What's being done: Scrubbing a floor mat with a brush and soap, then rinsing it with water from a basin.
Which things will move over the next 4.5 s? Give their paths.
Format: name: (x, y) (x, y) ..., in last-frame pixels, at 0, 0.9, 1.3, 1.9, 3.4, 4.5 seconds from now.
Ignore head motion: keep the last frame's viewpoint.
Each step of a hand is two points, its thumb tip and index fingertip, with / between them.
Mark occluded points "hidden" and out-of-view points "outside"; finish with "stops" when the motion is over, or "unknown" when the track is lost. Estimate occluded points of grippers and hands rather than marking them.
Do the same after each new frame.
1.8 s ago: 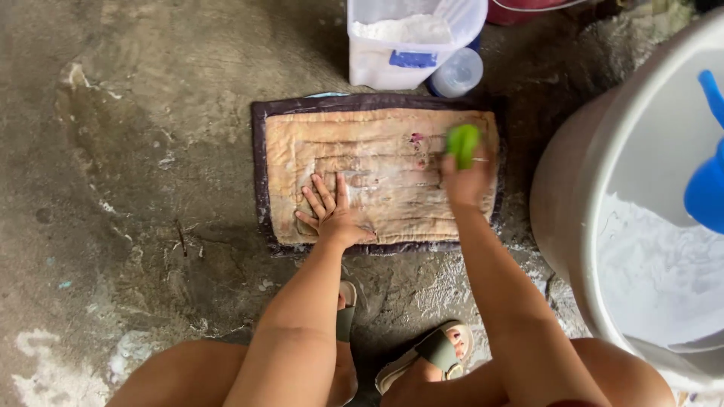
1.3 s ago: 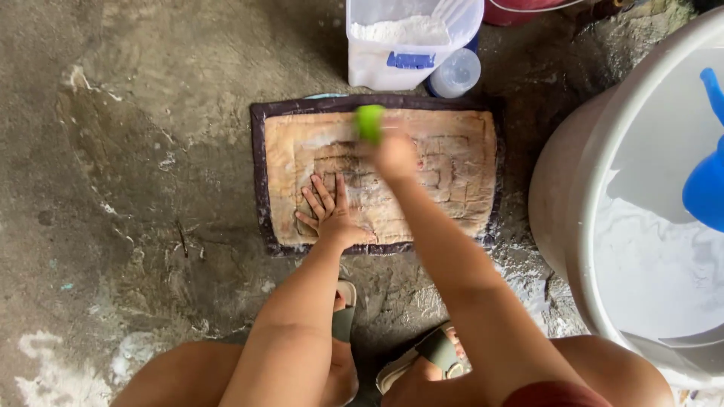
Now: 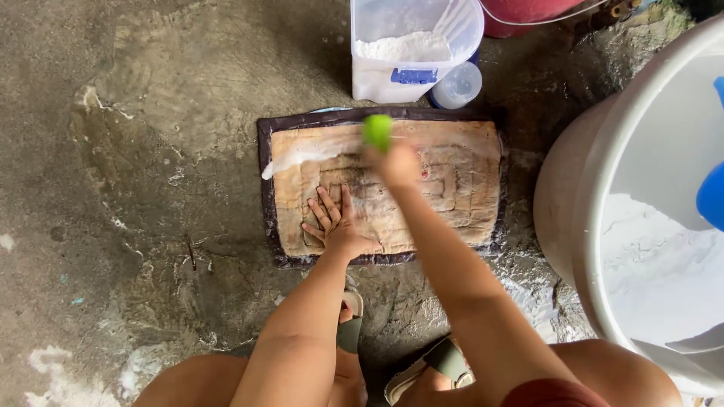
green scrub brush: (378, 135) (436, 130) (424, 134) (469, 214) (457, 251) (457, 251)
blue plastic water dipper: (713, 194) (713, 194) (713, 194) (713, 194) (713, 194) (596, 185)
left hand: (378, 246)/(341, 187) (379, 243)/(341, 183) (377, 240)/(335, 182) (372, 238)/(337, 182) (396, 222)/(380, 179) (528, 241)/(516, 199)
right hand: (364, 143)/(380, 148) (412, 135)/(432, 132) (415, 148)/(424, 132) (443, 217)/(468, 214) (527, 176)/(536, 172) (606, 237)/(644, 236)

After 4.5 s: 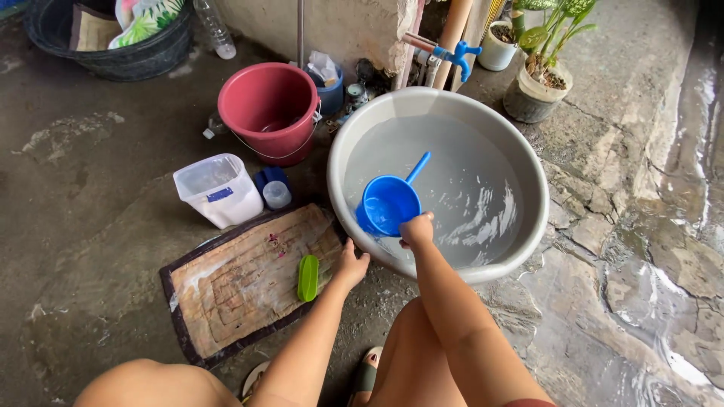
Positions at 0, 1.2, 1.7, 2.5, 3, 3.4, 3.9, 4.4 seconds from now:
green scrub brush: (308, 277) (308, 277) (308, 277) (308, 277) (306, 272) (280, 236) (218, 232) (180, 283)
blue plastic water dipper: (390, 205) (370, 168) (363, 155) (393, 147) (447, 156) stops
left hand: (368, 253)/(349, 235) (324, 222)/(319, 212) (330, 206)/(332, 198) (264, 212)/(264, 208) (198, 301)/(195, 292) (247, 322)/(207, 302) (249, 321)/(211, 301) (250, 322)/(213, 302)
right hand: (401, 224)/(427, 213) (362, 196)/(371, 184) (345, 194)/(378, 176) (359, 175)/(375, 170) (303, 295)/(334, 257) (301, 259)/(311, 231) (247, 257)/(260, 223) (211, 289)/(205, 265)

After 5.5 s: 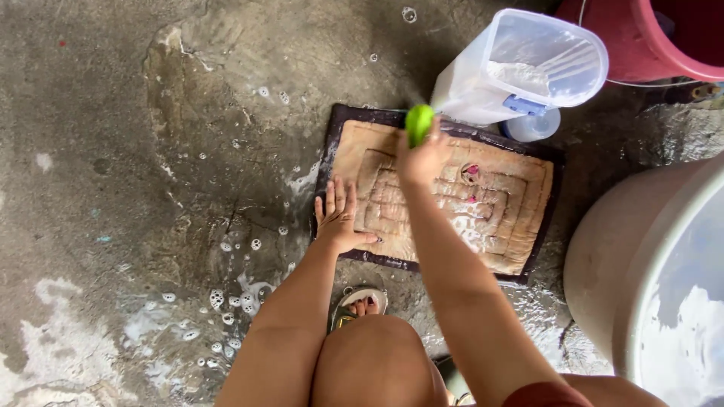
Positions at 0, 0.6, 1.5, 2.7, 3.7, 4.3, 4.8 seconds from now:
green scrub brush: (420, 127) (462, 148) (478, 233) (491, 249) (464, 152) (546, 191) (340, 139)
right hand: (396, 132)/(423, 115) (444, 152)/(477, 147) (465, 237)/(489, 230) (479, 252)/(504, 258) (453, 154)/(466, 159) (529, 186)/(556, 187) (345, 160)/(352, 129)

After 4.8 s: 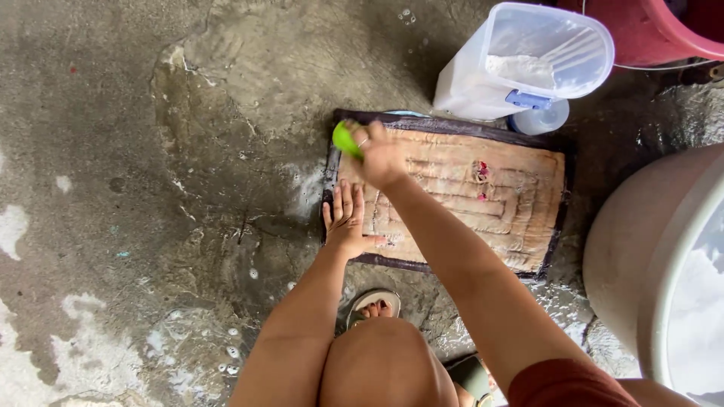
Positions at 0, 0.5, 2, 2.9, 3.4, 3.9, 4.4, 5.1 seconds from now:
green scrub brush: (347, 140) (451, 191) (322, 236) (536, 257) (521, 238) (517, 238) (526, 251) (558, 212)
left hand: (386, 240)/(357, 187) (385, 243)/(356, 186) (306, 190)/(308, 171) (404, 262)/(396, 198) (402, 261)/(395, 196) (404, 262)/(398, 196) stops
right hand: (354, 161)/(358, 130) (439, 201)/(464, 179) (318, 251)/(323, 225) (522, 257)/(559, 252) (507, 242)/(536, 234) (502, 242)/(534, 243) (512, 251)/(530, 252) (536, 201)/(566, 204)

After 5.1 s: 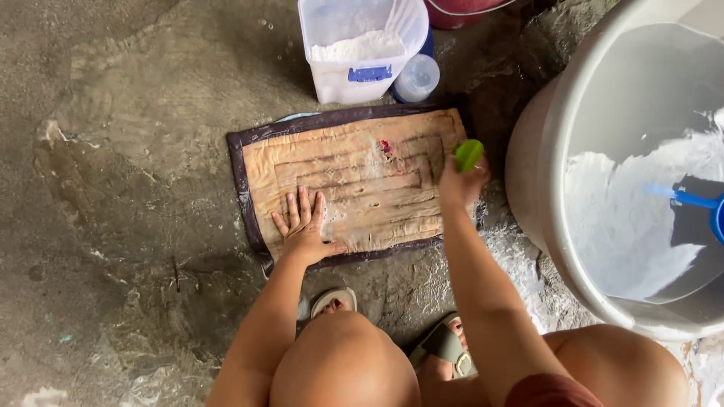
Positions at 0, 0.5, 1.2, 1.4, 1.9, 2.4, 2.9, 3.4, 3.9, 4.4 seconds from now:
tan floor mat with dark border: (356, 183) (356, 183) (356, 183) (356, 183) (356, 183) (353, 177) (404, 218) (449, 344) (396, 276) (440, 255)
green scrub brush: (467, 157) (427, 126) (342, 129) (275, 170) (439, 203) (420, 231) (434, 227) (457, 191) (449, 154) (501, 138)
left hand: (343, 251)/(318, 193) (344, 247)/(319, 190) (344, 247)/(320, 190) (345, 244)/(326, 199) (314, 219)/(288, 195) (275, 212)/(232, 206) (305, 190)/(308, 186) (354, 214)/(361, 214) (351, 180)/(354, 186) (442, 222)/(454, 229)
right hand: (444, 153)/(473, 147) (410, 124)/(425, 126) (331, 135)/(346, 137) (279, 185)/(288, 150) (423, 210)/(453, 193) (406, 228)/(429, 218) (424, 224)/(436, 217) (449, 176)/(449, 184) (451, 158)/(490, 141) (417, 215)/(435, 177)

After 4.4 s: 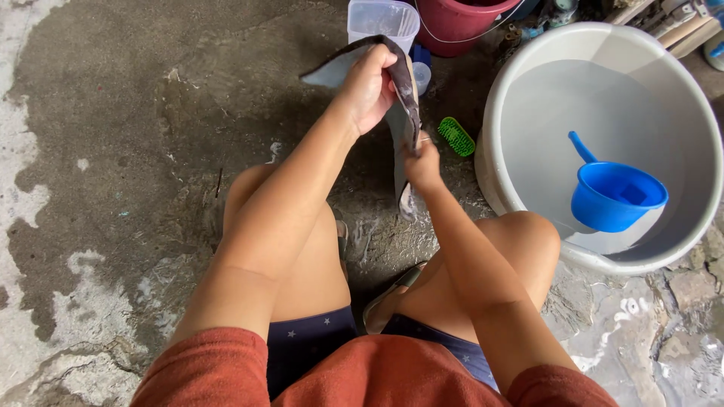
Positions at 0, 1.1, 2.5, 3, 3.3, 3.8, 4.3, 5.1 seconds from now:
tan floor mat with dark border: (398, 113) (414, 118) (435, 131) (479, 97) (473, 105) (487, 103) (473, 100) (475, 105)
left hand: (393, 56)/(399, 61) (449, 107)/(440, 62) (446, 73)/(439, 70) (465, 154)/(446, 61) (462, 151)/(457, 74) (430, 91)/(404, 86) (412, 70)/(453, 78) (416, 100)/(417, 113)
right hand: (397, 152)/(411, 129) (445, 103)/(440, 71) (422, 128)/(440, 108) (483, 86)/(510, 70) (493, 89)/(504, 77) (520, 78)/(539, 75) (538, 81)/(511, 66) (509, 81)/(522, 72)

